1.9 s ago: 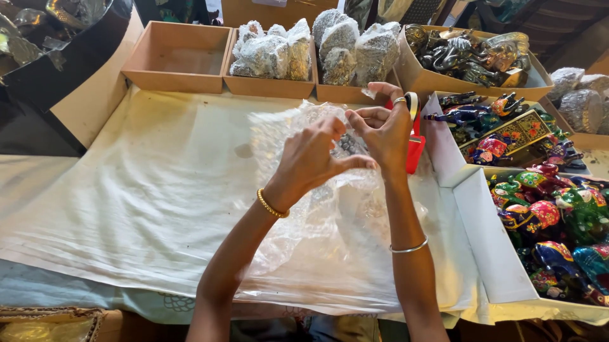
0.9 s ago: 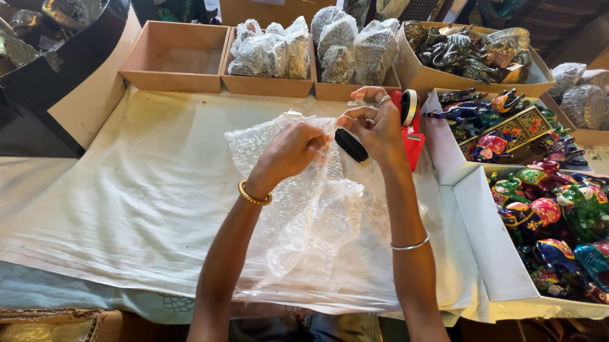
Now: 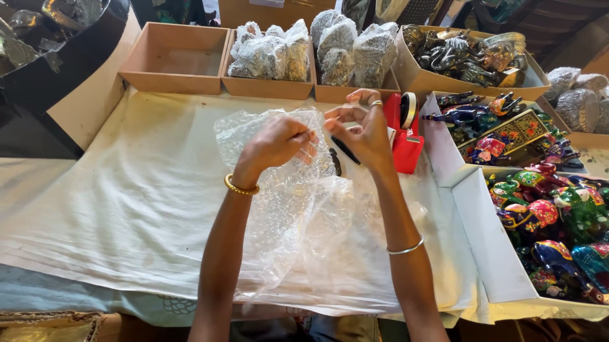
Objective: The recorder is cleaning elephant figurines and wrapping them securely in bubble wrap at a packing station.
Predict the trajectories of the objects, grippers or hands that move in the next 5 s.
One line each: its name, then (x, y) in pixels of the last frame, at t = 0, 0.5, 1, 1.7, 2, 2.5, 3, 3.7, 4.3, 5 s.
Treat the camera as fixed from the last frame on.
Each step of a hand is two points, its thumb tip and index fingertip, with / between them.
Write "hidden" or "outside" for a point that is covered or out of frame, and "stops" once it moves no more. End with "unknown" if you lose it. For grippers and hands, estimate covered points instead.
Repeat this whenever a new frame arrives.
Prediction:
clear bubble wrap sheet: (287, 190) (290, 190) (293, 215) (274, 194) (268, 186) (260, 180) (259, 177) (283, 171) (277, 162) (276, 162)
left hand: (312, 134)/(308, 144) (312, 140)/(302, 153) (307, 154)/(302, 162) (283, 129)/(278, 134) (280, 128)/(280, 130) (281, 127)/(281, 133) (281, 127)/(282, 132) (294, 119)/(304, 105) (294, 119)/(305, 107) (298, 121)/(304, 112)
right hand: (329, 120)/(352, 98) (336, 120)/(356, 104) (383, 106)/(405, 94) (400, 208)/(397, 198) (396, 231)/(393, 214) (401, 185)/(402, 182) (409, 206)/(410, 206) (425, 237)/(416, 222) (421, 216)/(424, 203) (413, 201)/(413, 195)

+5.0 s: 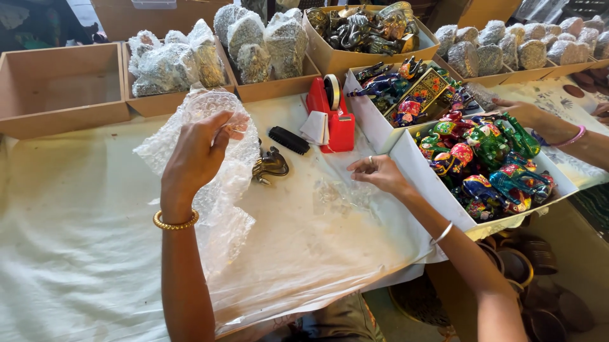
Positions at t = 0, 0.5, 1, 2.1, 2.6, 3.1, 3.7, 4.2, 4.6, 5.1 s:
clear bubble wrap sheet: (217, 176) (208, 157) (212, 160) (219, 176) (232, 183) (228, 177) (212, 180) (202, 173) (212, 180) (231, 195)
left hand: (229, 128)/(232, 117) (233, 130)/(241, 111) (243, 136)/(218, 80) (208, 103)/(217, 102) (212, 107)/(220, 108) (209, 99)/(214, 110) (179, 100)/(186, 111) (187, 97)/(191, 106) (204, 105)/(206, 112) (242, 117)/(238, 119)
right hand: (353, 175)/(351, 169) (347, 153)/(353, 147) (248, 109)/(257, 94) (245, 116)/(254, 93) (252, 98)/(252, 88) (276, 82)/(275, 84) (339, 113)/(341, 111) (365, 196)/(360, 190) (363, 169)/(368, 156) (252, 138)/(268, 97)

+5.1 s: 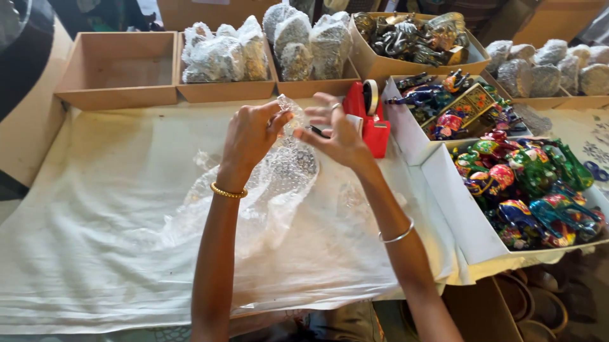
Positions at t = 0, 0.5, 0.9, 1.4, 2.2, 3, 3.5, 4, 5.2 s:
clear bubble wrap sheet: (271, 185) (272, 164) (277, 183) (277, 191) (284, 195) (282, 190) (281, 190) (281, 195) (288, 193)
left hand: (292, 112)/(287, 114) (262, 105)/(270, 96) (310, 122)/(298, 84) (311, 136)/(292, 122) (308, 114)/(301, 107) (305, 127)/(307, 117) (316, 124)/(305, 110) (330, 139)/(326, 123) (315, 121)/(308, 112)
right hand: (298, 133)/(318, 96) (312, 121)/(311, 116) (311, 120)/(309, 112) (320, 109)/(310, 113) (315, 108)/(312, 112) (318, 105)/(315, 114) (316, 104)/(313, 114) (324, 103)/(319, 108) (324, 104)/(322, 112)

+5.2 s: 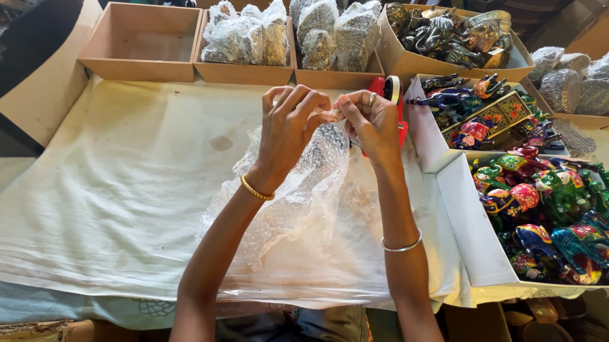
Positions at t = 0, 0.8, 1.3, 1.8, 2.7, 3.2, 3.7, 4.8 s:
clear bubble wrap sheet: (295, 185) (300, 183) (296, 187) (301, 195) (285, 196) (285, 197) (286, 196) (271, 162)
left hand: (331, 114)/(325, 105) (321, 113)/(315, 105) (333, 127)/(337, 126) (338, 138)/(337, 142) (309, 128)/(300, 113) (309, 127)/(301, 114) (306, 125)/(297, 110) (244, 102)/(221, 86)
right hand: (343, 98)/(340, 107) (365, 86)/(345, 97) (338, 124)/(335, 120) (339, 100)/(342, 104) (386, 170)/(398, 171) (371, 248)/(387, 217) (337, 151)/(359, 116) (351, 99)/(346, 102)

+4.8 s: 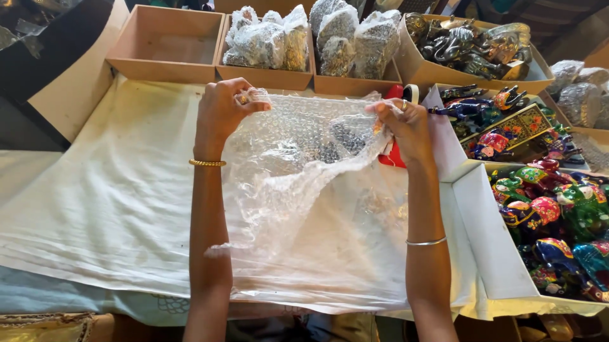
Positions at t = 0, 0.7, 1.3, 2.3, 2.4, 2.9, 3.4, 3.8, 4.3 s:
clear bubble wrap sheet: (295, 166) (291, 178) (285, 189) (274, 182) (276, 182) (273, 182) (271, 184) (279, 180) (304, 199)
left hand: (272, 107)/(251, 90) (339, 134)/(334, 129) (332, 120)/(323, 128) (318, 134)/(305, 120) (316, 136)/(306, 124) (326, 137)/(315, 123) (321, 134)/(311, 119) (324, 129)/(314, 119) (322, 105)/(315, 103)
right hand: (377, 108)/(371, 110) (340, 129)/(350, 92) (349, 130)/(352, 123) (433, 215)/(442, 202) (427, 218)/(439, 206) (442, 189)/(464, 179) (331, 143)/(341, 115) (352, 121)/(349, 120) (331, 155)/(331, 148)

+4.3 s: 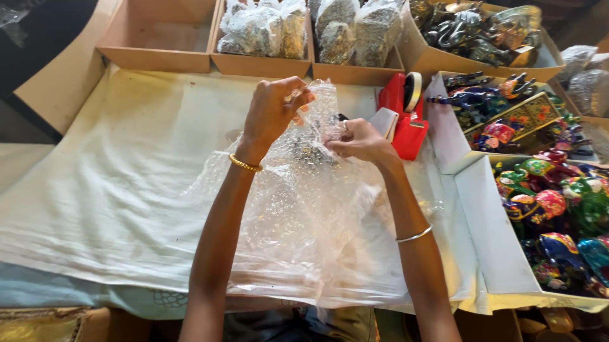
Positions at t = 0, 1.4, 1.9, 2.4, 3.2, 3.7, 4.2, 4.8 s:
clear bubble wrap sheet: (300, 190) (308, 178) (304, 172) (305, 172) (318, 168) (319, 175) (309, 173) (310, 172)
left hand: (316, 92)/(309, 91) (326, 109)/(311, 103) (328, 102)/(316, 100) (330, 120)/(315, 88) (316, 131)/(307, 97) (344, 133)/(338, 91) (347, 116)/(336, 97) (345, 118)/(346, 95)
right hand: (327, 144)/(327, 137) (347, 126)/(351, 112) (334, 123)/(344, 99) (333, 119)/(338, 111) (365, 103)/(371, 99) (351, 103)/(362, 93) (357, 103)/(359, 94) (349, 107)/(358, 94)

